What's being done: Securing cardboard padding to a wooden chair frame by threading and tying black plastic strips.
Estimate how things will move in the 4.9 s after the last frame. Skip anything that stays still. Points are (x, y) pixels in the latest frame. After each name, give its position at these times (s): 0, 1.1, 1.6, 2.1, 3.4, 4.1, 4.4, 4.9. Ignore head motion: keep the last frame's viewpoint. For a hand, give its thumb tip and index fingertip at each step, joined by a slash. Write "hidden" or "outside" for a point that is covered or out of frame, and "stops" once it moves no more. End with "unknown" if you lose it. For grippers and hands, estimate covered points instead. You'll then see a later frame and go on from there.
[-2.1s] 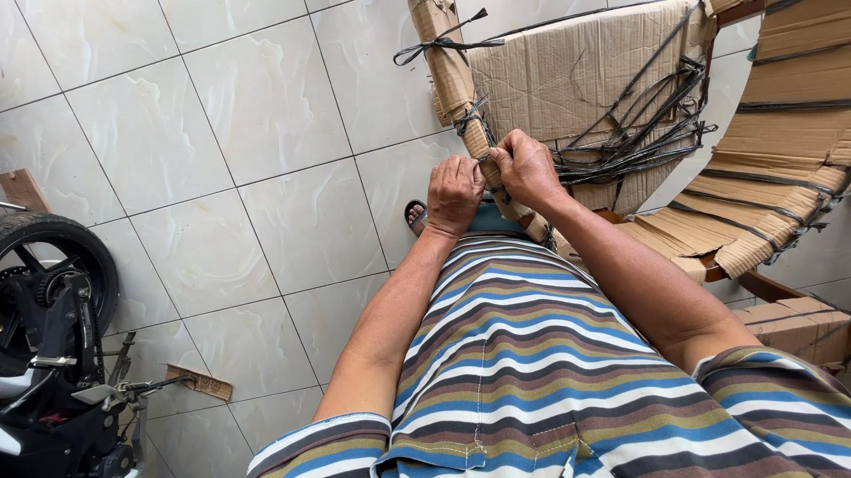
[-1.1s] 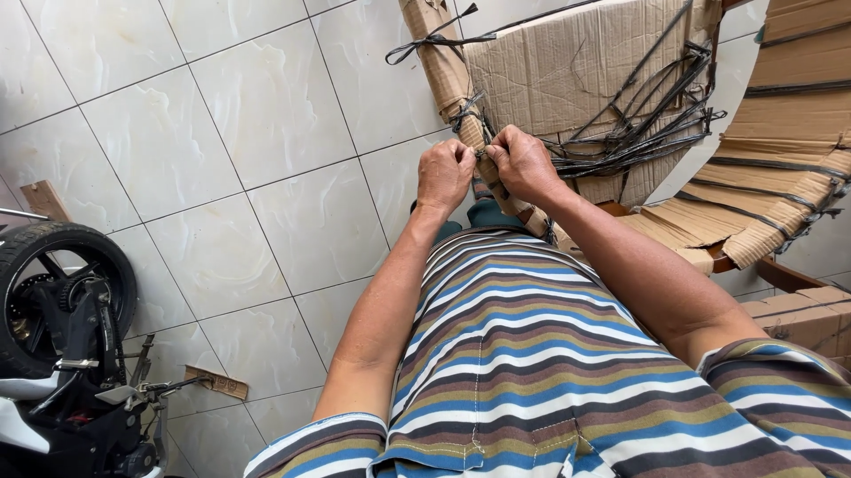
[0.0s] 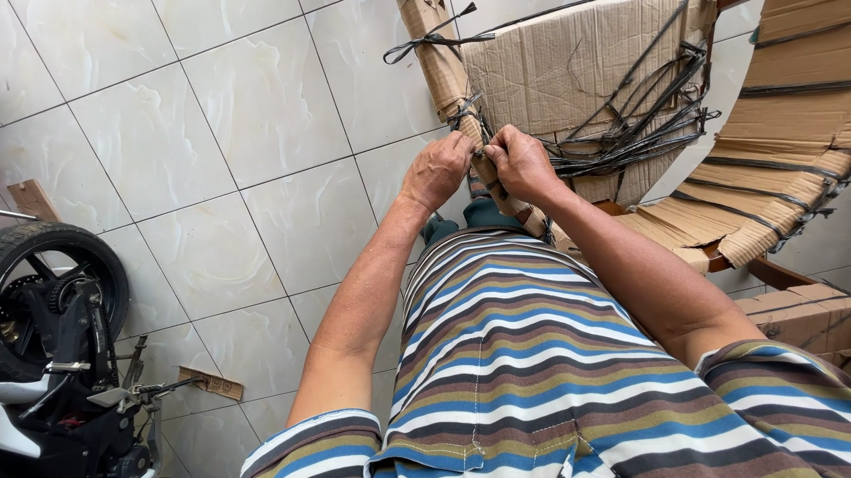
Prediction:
black plastic strip: (479, 150) (484, 145) (490, 122) stops
black plastic strip: hidden hidden hidden hidden hidden (636, 158) (680, 118) (705, 129)
left hand: (469, 154)/(465, 153) (477, 156)/(473, 153) (405, 208)/(395, 198) (528, 192)/(529, 180) (556, 153)/(547, 159) (559, 154)/(551, 158) (557, 162)/(550, 166) (551, 169)/(543, 162)
right hand: (488, 148)/(493, 152) (493, 142)/(499, 148) (577, 156)/(571, 149) (536, 198)/(538, 186) (663, 155)/(672, 161) (647, 166)/(652, 164) (677, 123)/(676, 112) (749, 154)/(732, 118)

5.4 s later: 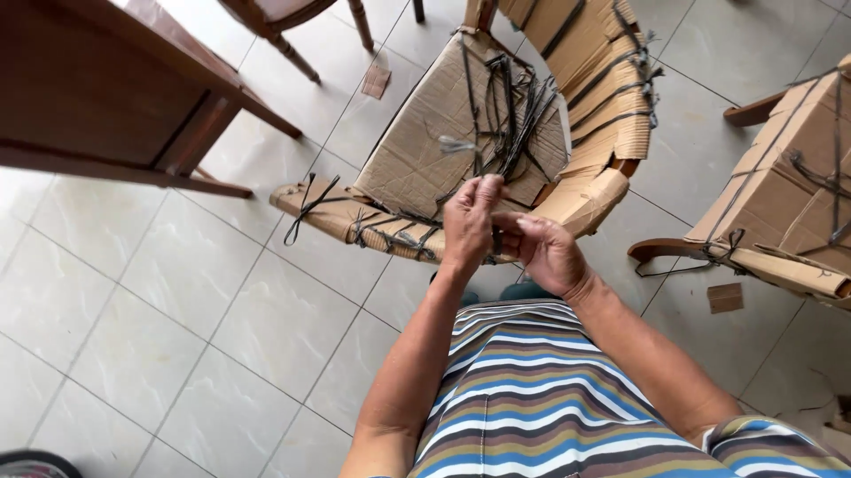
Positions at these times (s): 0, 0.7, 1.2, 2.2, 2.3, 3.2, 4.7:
black plastic strip: (495, 199) (689, 152) (841, 72) outside outside outside (503, 32)
left hand: (494, 174)/(504, 181) (503, 130)/(519, 128) (710, 93)/(713, 84) outside/(684, 4) outside/(676, 1) outside (492, 16)/(497, 15)
right hand: (521, 224)/(491, 211) outside outside outside outside outside outside

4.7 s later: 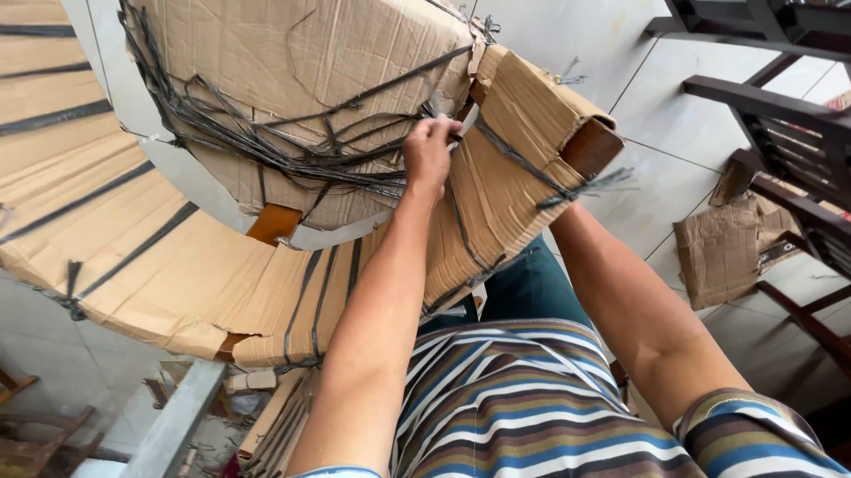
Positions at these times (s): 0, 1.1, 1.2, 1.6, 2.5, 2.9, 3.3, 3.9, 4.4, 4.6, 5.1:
black plastic strip: (449, 130) (433, 278) (476, 290) (533, 274) (518, 270) (524, 270) (518, 255) (509, 236) (497, 241) (497, 254) (517, 255)
left hand: (448, 120)/(458, 123) (438, 300)/(450, 302) (477, 308)/(478, 306) (504, 271)/(525, 252) (525, 275)/(531, 275) (528, 279)/(526, 279) (517, 228)/(505, 227) (515, 221)/(500, 234) (494, 224)/(490, 203) (490, 238)/(491, 219) (513, 265)/(506, 267)
right hand: (511, 187)/(509, 195) (553, 281)/(549, 259) (521, 284)/(522, 248) (525, 253)/(507, 254) (523, 284)/(518, 269) (536, 280)/(534, 248) (541, 291)/(540, 260) (511, 259)/(526, 249) (505, 264)/(501, 259) (511, 260)/(507, 248) (525, 244)/(517, 233)

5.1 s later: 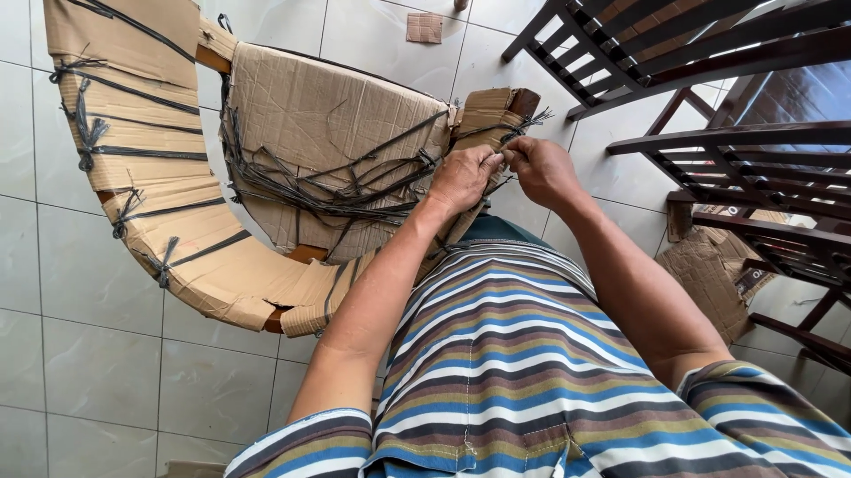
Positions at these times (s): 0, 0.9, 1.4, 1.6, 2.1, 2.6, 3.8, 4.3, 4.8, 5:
black plastic strip: (503, 159) (495, 165) (511, 170) (519, 166) (477, 138) (469, 147) (472, 148) (481, 155) stops
left hand: (500, 153)/(497, 170) (476, 149)/(479, 171) (492, 133)/(497, 151) (505, 144)/(500, 145) (513, 145)/(510, 155) (513, 141)/(508, 151) (496, 152)/(483, 136) (488, 154)/(488, 142) (498, 159)/(494, 153) (497, 158)/(496, 157)
right hand: (506, 153)/(500, 153) (538, 154)/(537, 163) (566, 165)/(561, 177) (591, 148)/(586, 162) (531, 82)/(510, 76) (508, 145)/(498, 145) (497, 150)/(500, 147) stops

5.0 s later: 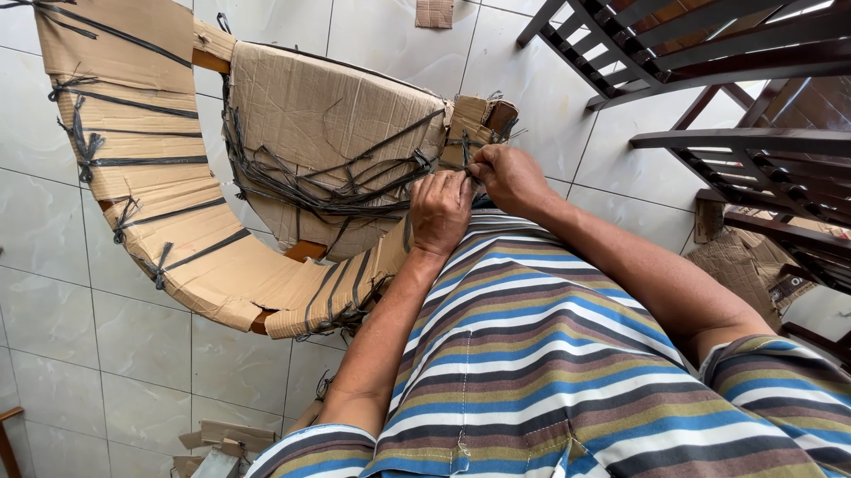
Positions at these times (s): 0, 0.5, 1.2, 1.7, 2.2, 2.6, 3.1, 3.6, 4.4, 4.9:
black plastic strip: (467, 166) (471, 176) (449, 165) stops
black plastic strip: hidden hidden hidden hidden hidden (359, 170) (345, 198) (369, 208) (450, 252) (393, 212)
left hand: (465, 180)/(464, 178) (455, 184)/(451, 186) (411, 229)/(407, 235) (376, 215)/(381, 226) (378, 189)/(372, 178) (371, 176)/(358, 162) (367, 225)/(350, 199) (372, 266)/(376, 251) (347, 180)/(371, 178) (402, 230)/(421, 210)
right hand: (471, 166)/(474, 171) (487, 164)/(495, 169) (465, 146)/(458, 128) (422, 144)/(430, 128) (412, 125)/(422, 116) (420, 124)/(426, 113) (430, 138)/(423, 126) (371, 199)/(353, 205) (530, 259)/(512, 266) (427, 269)/(437, 221)

